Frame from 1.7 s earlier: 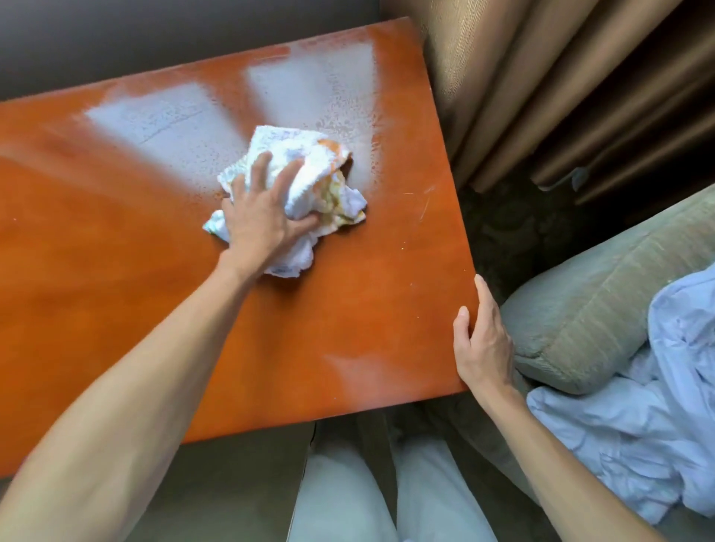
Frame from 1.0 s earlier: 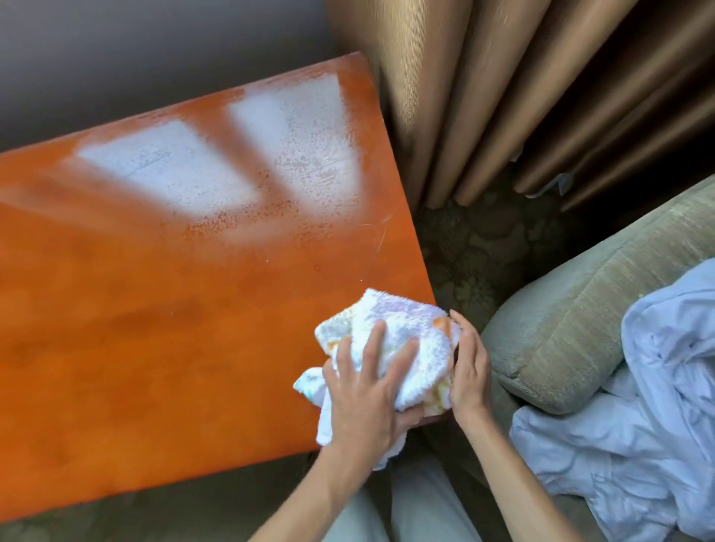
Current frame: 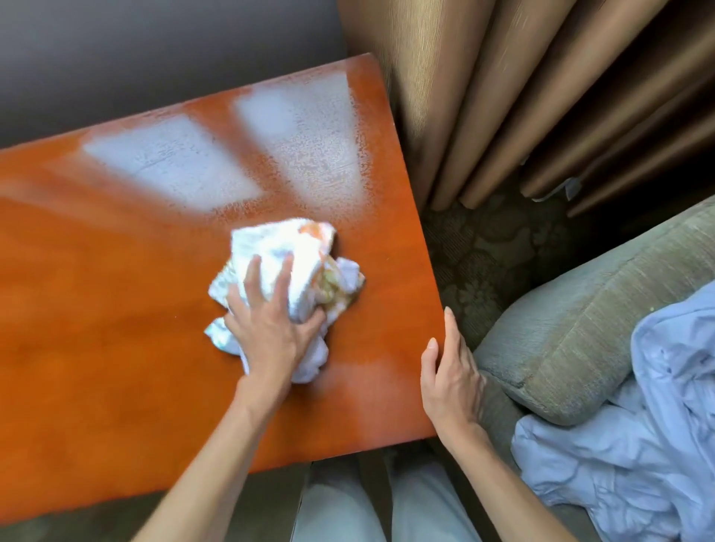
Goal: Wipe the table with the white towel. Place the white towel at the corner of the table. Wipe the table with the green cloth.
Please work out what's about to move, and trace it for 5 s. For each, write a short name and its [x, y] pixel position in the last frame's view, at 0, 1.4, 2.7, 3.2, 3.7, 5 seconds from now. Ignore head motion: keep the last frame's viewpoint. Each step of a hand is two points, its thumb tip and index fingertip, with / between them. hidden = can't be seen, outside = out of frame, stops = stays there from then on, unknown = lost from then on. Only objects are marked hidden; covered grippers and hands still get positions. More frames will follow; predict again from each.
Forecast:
white towel: [284, 296] [252, 417] hidden hidden outside outside
left hand: [324, 310]/[291, 262] [207, 404]/[171, 391] unknown
right hand: [431, 339]/[448, 308] [240, 383]/[303, 336] unknown

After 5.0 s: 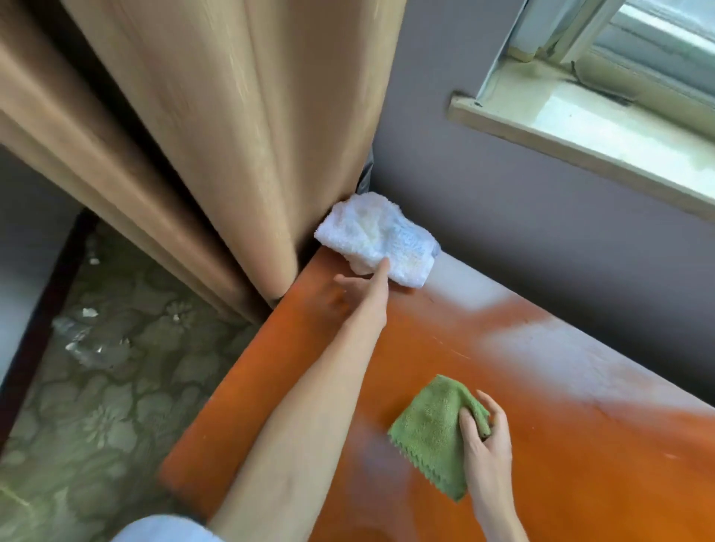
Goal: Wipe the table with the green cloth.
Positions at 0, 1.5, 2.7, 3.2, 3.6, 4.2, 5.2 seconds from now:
green cloth: [439, 434] [224, 427] [215, 400] [332, 479] outside [282, 455] [356, 474]
left hand: [383, 251]/[342, 277] [233, 470]/[228, 431] [231, 451]/[219, 413] outside/[358, 493] outside [351, 539]/[334, 494] outside/[420, 517]
right hand: [463, 408]/[472, 389] outside outside outside outside outside outside

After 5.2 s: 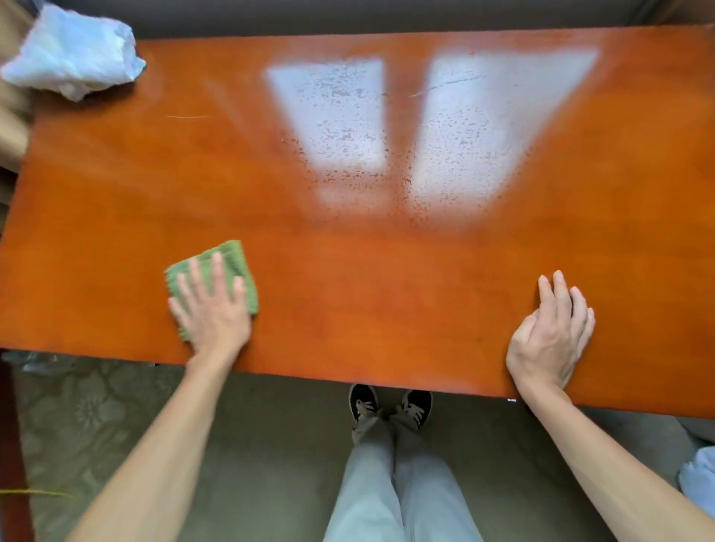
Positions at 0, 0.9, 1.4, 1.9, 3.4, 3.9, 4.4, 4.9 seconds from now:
green cloth: [211, 288] [400, 354] [277, 301] [609, 376] [574, 299] [683, 373] [394, 239] [539, 160]
left hand: [233, 280]/[211, 260] [426, 366]/[413, 324] [303, 289]/[274, 269] [644, 398]/[635, 347] [609, 310]/[585, 275] outside [425, 240]/[402, 220] [572, 162]/[552, 134]
right hand: [534, 306]/[549, 280] [536, 307]/[546, 279] [610, 321]/[606, 291] outside outside outside [681, 234]/[695, 209] [681, 236]/[697, 208]

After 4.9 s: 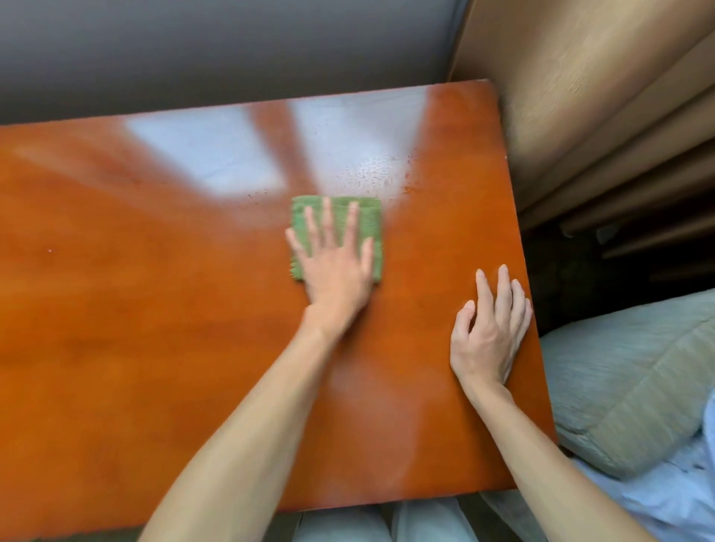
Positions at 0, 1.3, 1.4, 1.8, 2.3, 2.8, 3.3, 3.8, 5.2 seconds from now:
green cloth: [336, 238] [305, 321] [222, 318] [63, 271] [240, 304] [24, 279] [153, 308] outside outside
left hand: [364, 240]/[348, 206] [332, 330]/[325, 293] [251, 318]/[239, 288] [91, 258]/[65, 237] [263, 314]/[253, 274] [52, 263]/[22, 245] [171, 318]/[169, 280] outside outside
right hand: [474, 302]/[486, 272] [397, 291]/[396, 256] [346, 287]/[345, 251] [303, 279]/[309, 244] [314, 279]/[313, 244] [309, 280]/[314, 245] [309, 279]/[322, 246] [60, 300]/[68, 262] [52, 297]/[59, 263]

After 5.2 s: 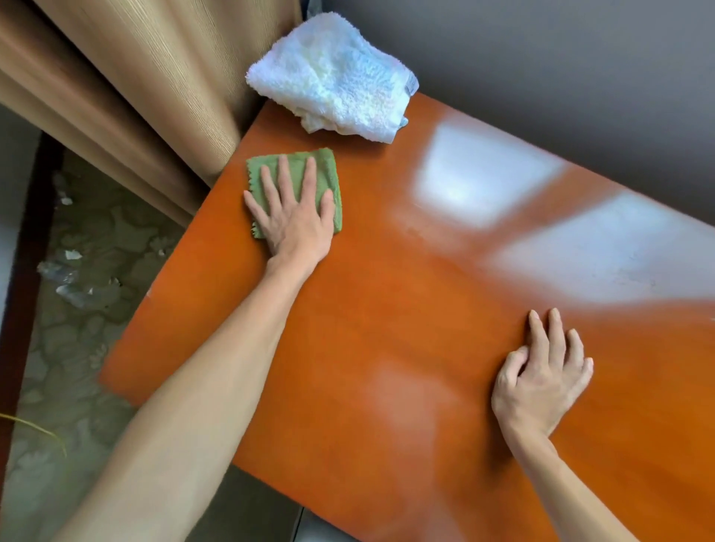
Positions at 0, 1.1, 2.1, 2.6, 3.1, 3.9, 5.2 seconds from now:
white towel: [333, 80] [333, 80] [338, 93] [324, 103] [274, 257] [266, 259] [266, 259]
green cloth: [294, 192] [260, 181] [223, 234] [193, 210] [207, 108] [433, 220] [300, 87]
left hand: [325, 193]/[305, 161] [288, 174]/[264, 149] [254, 235]/[243, 209] [190, 196]/[178, 182] [190, 82]/[195, 73] [453, 239]/[463, 185] [328, 91]/[316, 63]
right hand: [527, 350]/[541, 316] [524, 352]/[538, 316] [354, 67]/[411, 106] [331, 89]/[344, 102] [279, 258]/[332, 249] [486, 252]/[505, 222] [489, 253]/[508, 225]

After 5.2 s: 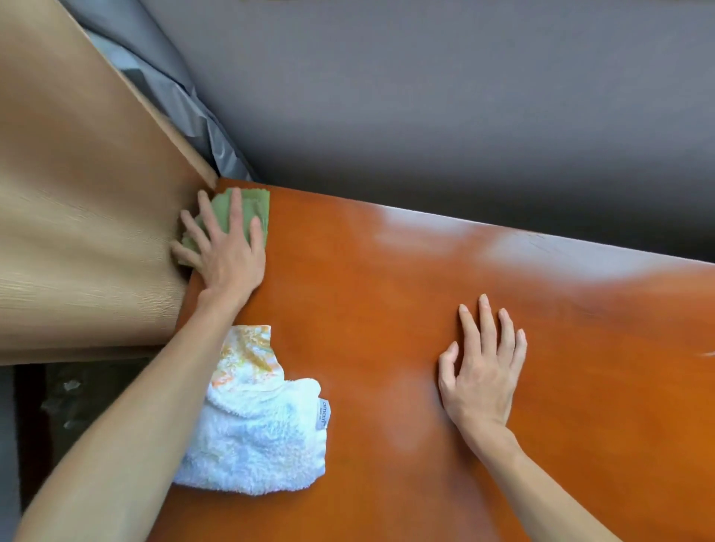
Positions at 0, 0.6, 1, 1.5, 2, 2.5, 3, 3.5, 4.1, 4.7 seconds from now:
green cloth: [227, 226] [421, 249] [275, 271] [548, 368] [508, 271] [500, 376] [621, 297] [473, 328] [679, 367] outside
left hand: [255, 222]/[237, 195] [449, 265]/[449, 228] [302, 263]/[277, 235] [598, 378]/[563, 333] [548, 279]/[533, 243] [541, 375]/[509, 339] [662, 318]/[651, 277] [505, 326]/[480, 291] outside/[695, 339] outside
right hand: [459, 345]/[470, 309] [459, 344]/[471, 307] [454, 344]/[464, 304] [676, 401]/[687, 357] outside outside outside outside outside outside

